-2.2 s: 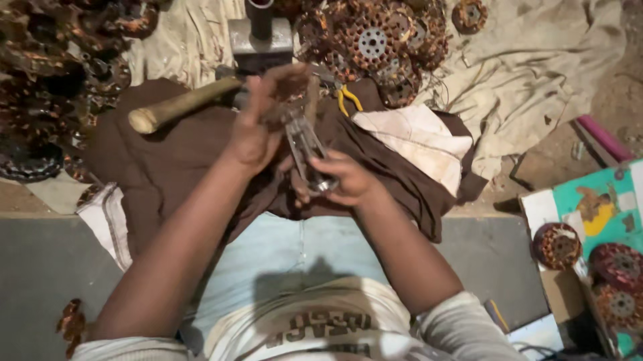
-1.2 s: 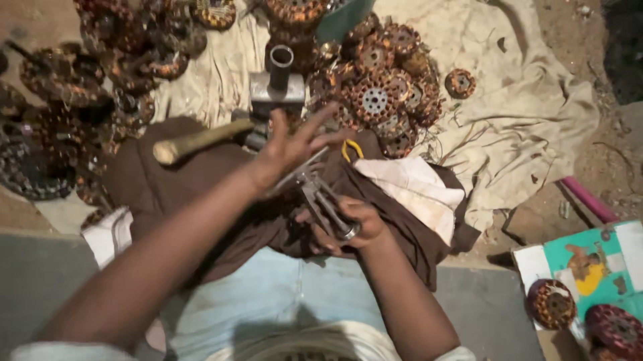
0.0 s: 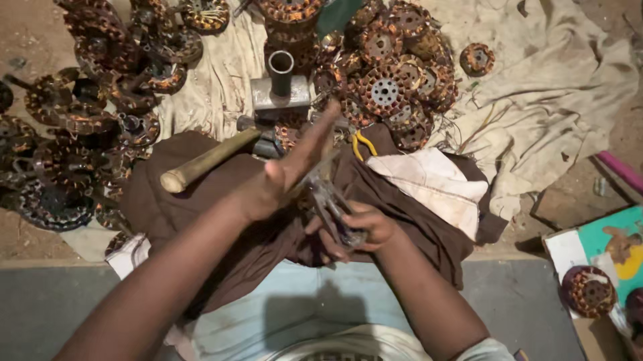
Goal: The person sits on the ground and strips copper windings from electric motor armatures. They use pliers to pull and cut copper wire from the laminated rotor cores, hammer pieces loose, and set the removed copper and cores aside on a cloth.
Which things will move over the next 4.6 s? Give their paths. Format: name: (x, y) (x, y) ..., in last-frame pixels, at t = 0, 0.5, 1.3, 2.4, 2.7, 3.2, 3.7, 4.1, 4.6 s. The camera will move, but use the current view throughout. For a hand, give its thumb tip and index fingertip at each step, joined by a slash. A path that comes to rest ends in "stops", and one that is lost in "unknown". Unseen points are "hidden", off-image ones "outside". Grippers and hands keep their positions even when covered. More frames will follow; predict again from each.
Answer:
metal bearing puller: (330, 206) (337, 205) (333, 200) (261, 155) (253, 157) (243, 192) (243, 206) (293, 215) (291, 248)
small steel bearing: (355, 238) (353, 244) (345, 234) (327, 175) (337, 178) (323, 251) hidden hidden hidden
left hand: (262, 171)/(328, 110) (269, 167)/(316, 108) (285, 193)/(280, 111) (240, 140)/(240, 129) (220, 142)/(230, 129) (203, 144)/(232, 140) (208, 160)/(243, 131) (251, 178)/(246, 143) (317, 195)/(331, 196)
right hand: (335, 224)/(300, 234) (345, 214)/(303, 229) (354, 197)/(302, 212) (320, 181)/(325, 169) (326, 182)/(329, 175) (328, 247)/(321, 232) (311, 166)/(324, 141) (293, 217)/(282, 216) (300, 268)/(296, 250)

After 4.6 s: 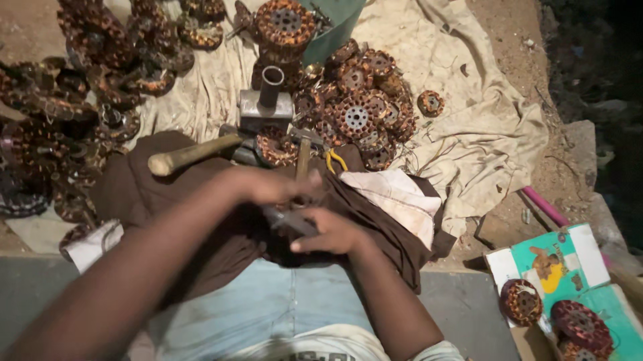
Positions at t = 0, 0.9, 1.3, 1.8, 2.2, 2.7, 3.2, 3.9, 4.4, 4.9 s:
metal bearing puller: (287, 221) (313, 205) (303, 223) (320, 185) (310, 131) (300, 114) stops
yellow-handled pliers: (331, 155) (331, 155) (331, 155) (331, 155) (331, 155) (331, 155) (325, 159) (324, 168) (287, 182) (296, 176)
copper-wound armature with shaft: (277, 146) (277, 146) (277, 146) (277, 146) (276, 142) (274, 142) (276, 140) (255, 140) (242, 139) (247, 140)
left hand: (315, 173)/(322, 183) (307, 153)/(327, 114) (332, 163)/(342, 144) (284, 125)/(272, 106) (275, 118)/(260, 128) (283, 122)/(258, 120) (286, 127)/(264, 116) (246, 145)/(238, 120) (221, 123)/(223, 116) (223, 125)/(226, 117)
right hand: (290, 246)/(285, 233) (302, 240)/(280, 224) (306, 253)/(284, 235) (311, 211)/(309, 194) (322, 158)/(343, 138) (322, 148)/(333, 132) (316, 150)/(338, 139) (320, 166)/(315, 158) (276, 183)/(272, 180) (289, 180)/(295, 163)

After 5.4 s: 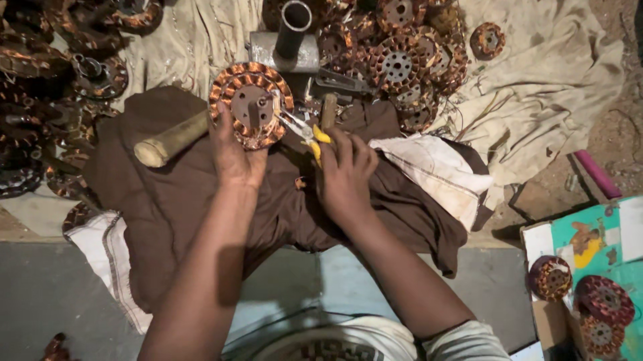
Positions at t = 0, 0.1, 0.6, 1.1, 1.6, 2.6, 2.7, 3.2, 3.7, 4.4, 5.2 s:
yellow-handled pliers: (313, 137) (312, 134) (323, 136) (329, 140) (329, 132) (323, 133) (321, 133) (315, 145) (328, 152) (326, 153) (318, 153)
copper-wound armature with shaft: (251, 105) (251, 106) (256, 112) (280, 111) (261, 101) (258, 100) (258, 100) (260, 101) (282, 107) (271, 105) (288, 116)
left hand: (218, 103)/(229, 85) (219, 102)/(229, 86) (235, 102)/(235, 85) (261, 108)/(268, 93) (247, 101)/(239, 82) (246, 100)/(233, 83) (247, 101)/(233, 83) (251, 106)/(234, 86) (269, 112)/(265, 86) (246, 95)/(236, 86) (266, 103)/(256, 92)
right hand: (320, 161)/(324, 141) (322, 160)/(325, 139) (317, 156)/(332, 148) (332, 152)/(324, 154) (339, 161)/(336, 136) (329, 161)/(333, 143) (332, 164)/(333, 144) (310, 162)/(319, 162) (323, 168)/(316, 156) (330, 175)/(331, 163) (314, 171)/(312, 177)

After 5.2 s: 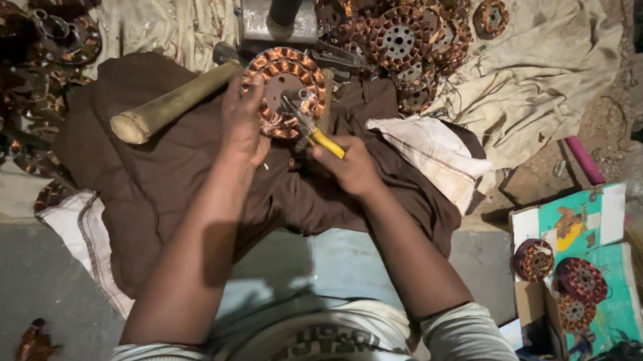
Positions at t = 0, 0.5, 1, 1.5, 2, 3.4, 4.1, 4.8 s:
yellow-handled pliers: (314, 133) (349, 122) (334, 121) (309, 125) (308, 137) (395, 100) (335, 69) (376, 172)
copper-wound armature with shaft: (283, 92) (297, 93) (281, 80) (267, 74) (264, 74) (306, 119) (301, 129) (274, 111)
left hand: (260, 76)/(249, 64) (261, 75)/(273, 61) (255, 74)/(254, 56) (232, 69)/(240, 52) (231, 68)/(233, 56) (287, 96)/(288, 89) (303, 121)/(319, 137) (291, 123)/(317, 125)
right hand: (311, 152)/(308, 159) (381, 140)/(364, 169) (336, 146)/(334, 134) (329, 147)/(329, 120) (318, 161)/(310, 158) (364, 115)/(357, 120) (329, 125)/(342, 106) (354, 200)/(354, 178)

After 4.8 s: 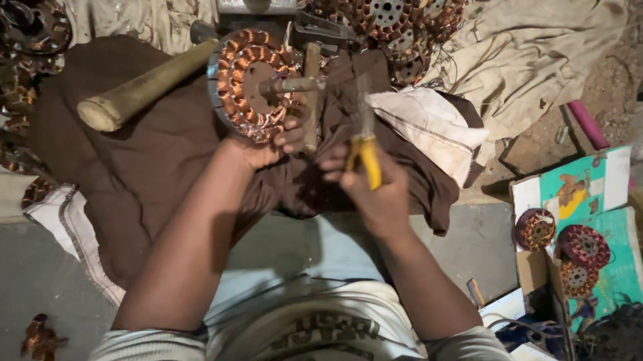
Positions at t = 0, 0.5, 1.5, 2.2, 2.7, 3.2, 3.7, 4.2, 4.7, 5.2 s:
yellow-handled pliers: (365, 143) (301, 149) (304, 143) (292, 140) (293, 121) (294, 135) (317, 131) (309, 129) (302, 119) (290, 139)
copper-wound armature with shaft: (255, 86) (248, 85) (264, 73) (263, 69) (261, 50) (283, 61) (266, 57) (272, 63) (264, 56) (259, 58)
left hand: (275, 98)/(302, 99) (255, 76)/(286, 76) (248, 66)/(241, 55) (244, 56)/(245, 45) (239, 49)/(239, 34) (247, 50)/(258, 35) (235, 47)/(242, 31) (249, 52)/(250, 35) (231, 50)/(242, 35) (210, 49)/(246, 23)
right hand: (342, 174)/(342, 151) (307, 175)/(314, 158) (318, 168)/(310, 171) (290, 157)/(291, 165) (284, 142)/(287, 133) (301, 138)/(282, 149) (317, 153)/(315, 136) (304, 151)/(310, 141) (298, 142)/(303, 121) (311, 149)/(275, 142)

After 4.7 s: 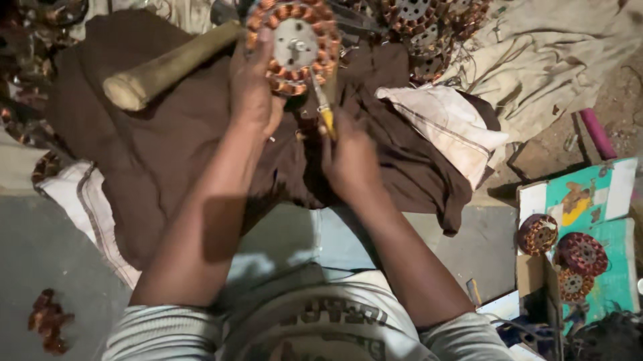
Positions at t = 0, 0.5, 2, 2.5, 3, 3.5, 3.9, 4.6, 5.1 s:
yellow-handled pliers: (325, 110) (315, 130) (322, 108) (360, 109) (405, 105) (390, 130) (379, 148) (395, 122) (370, 126)
copper-wound armature with shaft: (292, 43) (289, 45) (298, 44) (302, 52) (292, 53) (358, 105) (293, 93) (311, 76) (304, 72)
left hand: (262, 34)/(270, 19) (242, 32)/(278, 7) (260, 33)/(276, 14) (268, 35)/(281, 22) (244, 42)/(288, 28) (284, 78)/(361, 97) (229, 54)/(304, 47) (284, 62)/(302, 43) (279, 51)/(285, 36)
right hand: (318, 133)/(324, 112) (337, 142)/(299, 132) (345, 130)/(367, 88) (347, 121)/(360, 97) (360, 114)/(381, 98) (363, 136)/(394, 134) (355, 165)/(384, 141) (374, 145)/(375, 123) (369, 154)/(376, 133)

